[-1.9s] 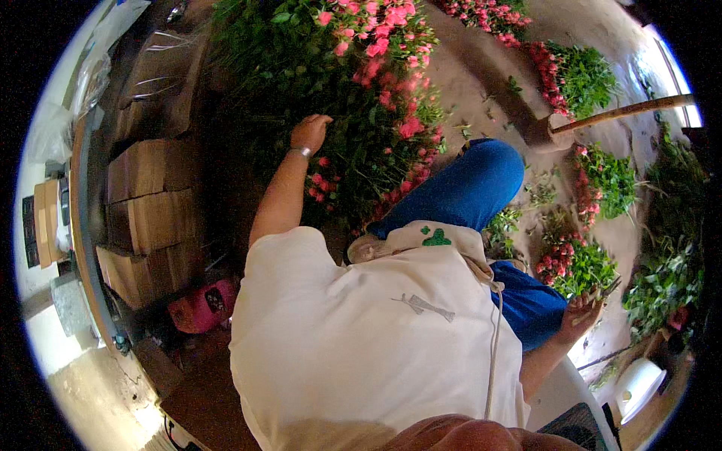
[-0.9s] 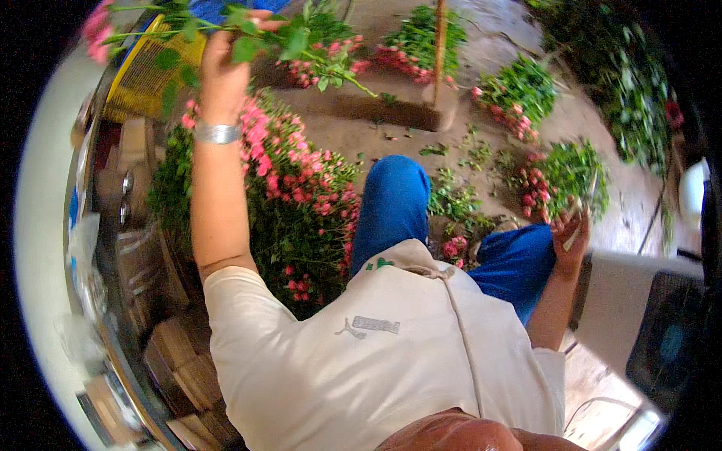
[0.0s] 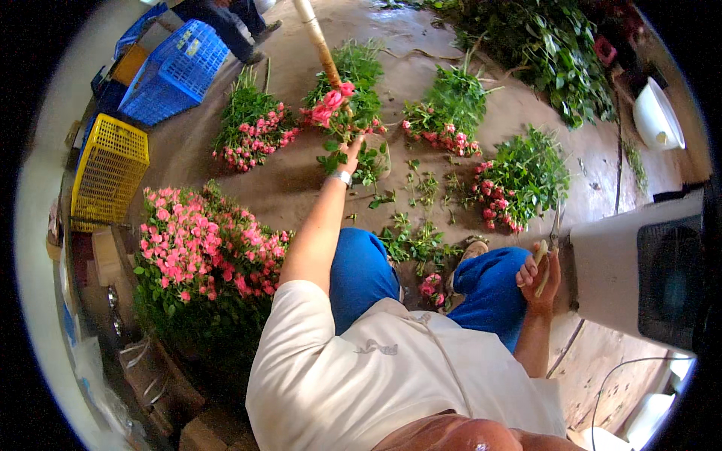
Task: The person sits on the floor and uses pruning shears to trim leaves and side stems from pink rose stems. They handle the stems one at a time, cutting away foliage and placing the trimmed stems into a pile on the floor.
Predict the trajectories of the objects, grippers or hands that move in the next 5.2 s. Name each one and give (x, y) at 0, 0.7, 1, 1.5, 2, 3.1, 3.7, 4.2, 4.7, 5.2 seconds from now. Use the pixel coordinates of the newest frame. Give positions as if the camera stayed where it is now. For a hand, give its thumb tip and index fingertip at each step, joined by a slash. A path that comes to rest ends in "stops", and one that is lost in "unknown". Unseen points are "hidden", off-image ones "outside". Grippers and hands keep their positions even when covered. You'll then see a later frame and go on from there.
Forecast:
pruning shears with cream handles: (549, 248) (553, 264) (539, 259) (544, 254) (543, 253) (547, 250) (549, 245) (550, 252) (534, 258) (550, 262)
pink rose stem: (347, 133) (559, 185) hidden hidden hidden hidden hidden hidden hidden hidden
pink rose stem: hidden hidden hidden hidden hidden (269, 310) (140, 276) (74, 312) (66, 215) (365, 131)
left hand: (357, 140)/(355, 136) (487, 224)/(490, 212) (255, 250)/(255, 245) (279, 331)/(266, 311) (274, 333)/(268, 320) (275, 322)/(270, 312) (152, 292)/(143, 284) (69, 314)/(72, 318) (71, 230)/(74, 220) (364, 139)/(359, 143)
right hand: (554, 251)/(535, 242) (558, 269)/(536, 262) (549, 262)/(528, 258) (552, 259)/(529, 253) (550, 257)/(526, 252) (554, 246)/(534, 246) (553, 246)/(533, 237) (554, 254)/(536, 247) (547, 254)/(524, 250) (552, 266)/(532, 261)

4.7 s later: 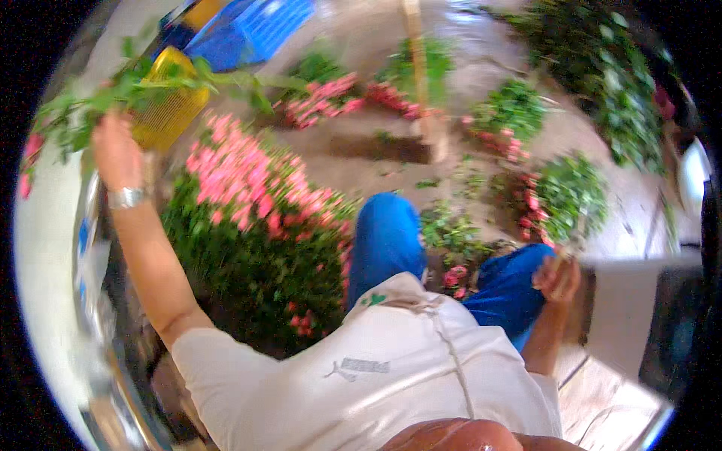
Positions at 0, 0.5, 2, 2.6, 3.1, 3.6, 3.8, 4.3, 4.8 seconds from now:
pruning shears with cream handles: (563, 258) (578, 264) (577, 251) (579, 254) (577, 263) (574, 256) (574, 251) (495, 169) (443, 136)
pink rose stem: (130, 92) (429, 109) hidden hidden hidden hidden hidden hidden hidden
branching pink rose stem: hidden hidden (294, 257) (272, 208) (272, 43) (395, 65) (401, 63) (410, 80) (403, 87)
left hand: (130, 107)/(135, 100) (427, 115)/(420, 119) (287, 268)/(287, 258) (274, 210)/(270, 206) (270, 9)/(286, 7) (403, 72)/(405, 76) (405, 72)/(403, 78) (416, 96)/(417, 96) (415, 119)/(416, 111)
right hand: (576, 258)/(556, 247) (579, 269)/(561, 258) (581, 261)/(562, 250) (582, 260)/(565, 248) (580, 270)/(563, 257) (577, 264)/(556, 251) (577, 262)/(555, 249) (502, 168)/(468, 180) (454, 139)/(420, 162)

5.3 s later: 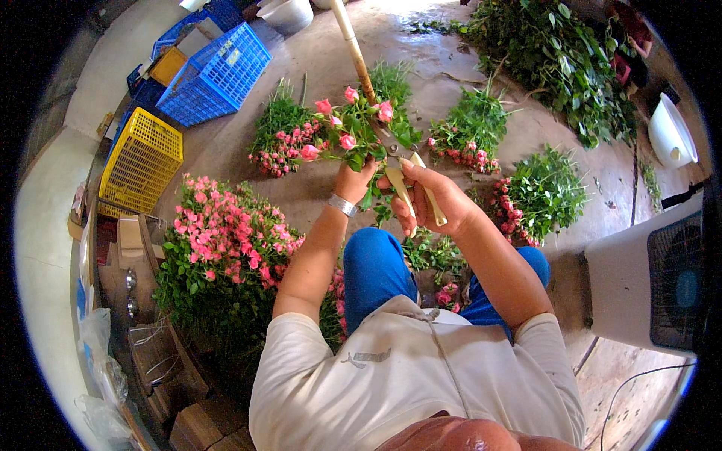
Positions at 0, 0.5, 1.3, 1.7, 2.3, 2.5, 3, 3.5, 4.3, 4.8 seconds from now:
pruning shears with cream handles: (402, 161) (400, 160) (388, 186) (399, 182) (394, 185) (393, 190) (383, 198) (530, 241) (549, 246) (562, 228)
branching pink rose stem: (355, 135) (358, 135) (360, 152) (364, 142) (362, 147) (363, 152) (360, 148) (358, 96) (209, 136) hidden
left hand: (374, 159)/(374, 155) (378, 159)/(378, 154) (371, 174)/(373, 161) (371, 167)/(371, 155) (374, 171)/(378, 162) (371, 174)/(373, 165) (366, 170)/(364, 163) (365, 111)/(368, 114) (233, 122)/(236, 117) (301, 253)/(297, 245)
right hand: (409, 161)/(380, 185) (411, 162)/(385, 187) (401, 182)/(377, 213) (406, 184)/(386, 213) (409, 182)/(379, 212) (409, 185)/(376, 216) (409, 203)/(381, 238) (539, 243)/(512, 245) (554, 249)/(536, 242) (563, 219)/(548, 211)

